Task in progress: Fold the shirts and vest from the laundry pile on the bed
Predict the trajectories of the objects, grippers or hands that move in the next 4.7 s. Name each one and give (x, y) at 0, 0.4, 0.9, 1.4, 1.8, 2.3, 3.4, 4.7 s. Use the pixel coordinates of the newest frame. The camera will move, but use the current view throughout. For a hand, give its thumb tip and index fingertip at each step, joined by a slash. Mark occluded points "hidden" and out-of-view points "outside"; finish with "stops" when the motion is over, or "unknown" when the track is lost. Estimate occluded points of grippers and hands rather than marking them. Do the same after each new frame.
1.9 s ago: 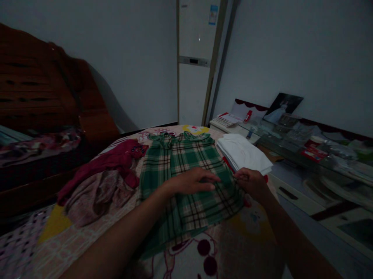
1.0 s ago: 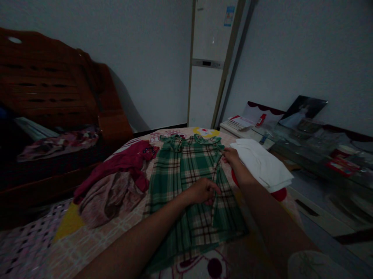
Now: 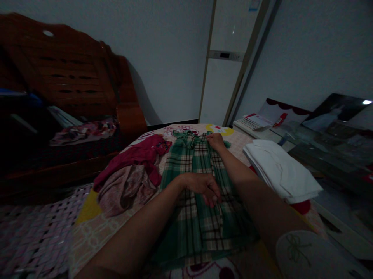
green plaid shirt: (195, 169) (196, 168) (196, 173) (197, 190) (197, 176) (199, 177) stops
left hand: (218, 205)/(221, 205) (218, 207)/(218, 207) (225, 227)/(238, 223) (233, 177)/(237, 173) (215, 210)/(217, 211) (217, 231)/(220, 234) (217, 206)/(208, 204) (222, 240)/(224, 241)
right hand: (209, 140)/(205, 138) (218, 139)/(215, 138) unknown

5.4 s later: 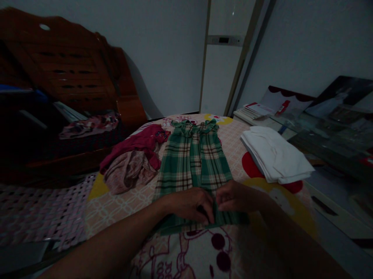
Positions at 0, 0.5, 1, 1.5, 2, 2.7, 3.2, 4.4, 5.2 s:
green plaid shirt: (195, 163) (195, 163) (196, 165) (194, 153) (193, 148) (207, 186) stops
left hand: (215, 229)/(219, 232) (191, 232)/(203, 210) (182, 226)/(189, 219) (176, 147)/(184, 153) (182, 171)/(185, 169) (190, 242)/(195, 244) (183, 137)/(186, 137) (183, 138)/(184, 138) (185, 143)/(191, 142)
right hand: (220, 212)/(223, 210) (221, 231)/(213, 213) (210, 219)/(208, 221) (213, 147)/(208, 150) (209, 168)/(204, 167) (242, 236)/(235, 237) (229, 141)/(226, 142) (218, 144)/(220, 147) (229, 147)/(235, 149)

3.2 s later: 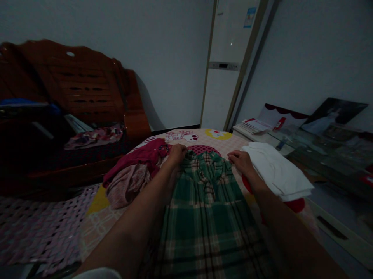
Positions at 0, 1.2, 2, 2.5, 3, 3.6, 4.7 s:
left hand: (185, 152)/(188, 151) (185, 152)/(186, 152) (187, 157)/(193, 156) (187, 157)/(190, 156) (187, 150)/(190, 150) (180, 150)/(183, 149) (184, 164)/(186, 164)
right hand: (230, 156)/(226, 157) (219, 159)/(221, 162) (230, 162)/(235, 165) (227, 159)/(226, 161) (229, 150)/(231, 149) (224, 157)/(221, 153) (224, 158)/(220, 153)

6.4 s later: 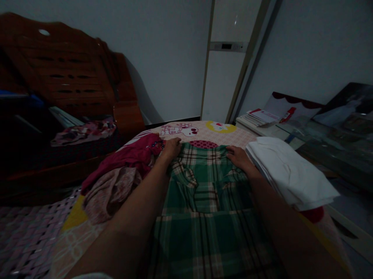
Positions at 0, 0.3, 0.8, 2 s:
left hand: (179, 145)/(182, 140) (179, 147)/(184, 144) (179, 148)/(185, 146) (180, 159)/(181, 159)
right hand: (227, 155)/(223, 149) (227, 155)/(222, 150) (226, 155)/(221, 151) (213, 160)/(207, 159)

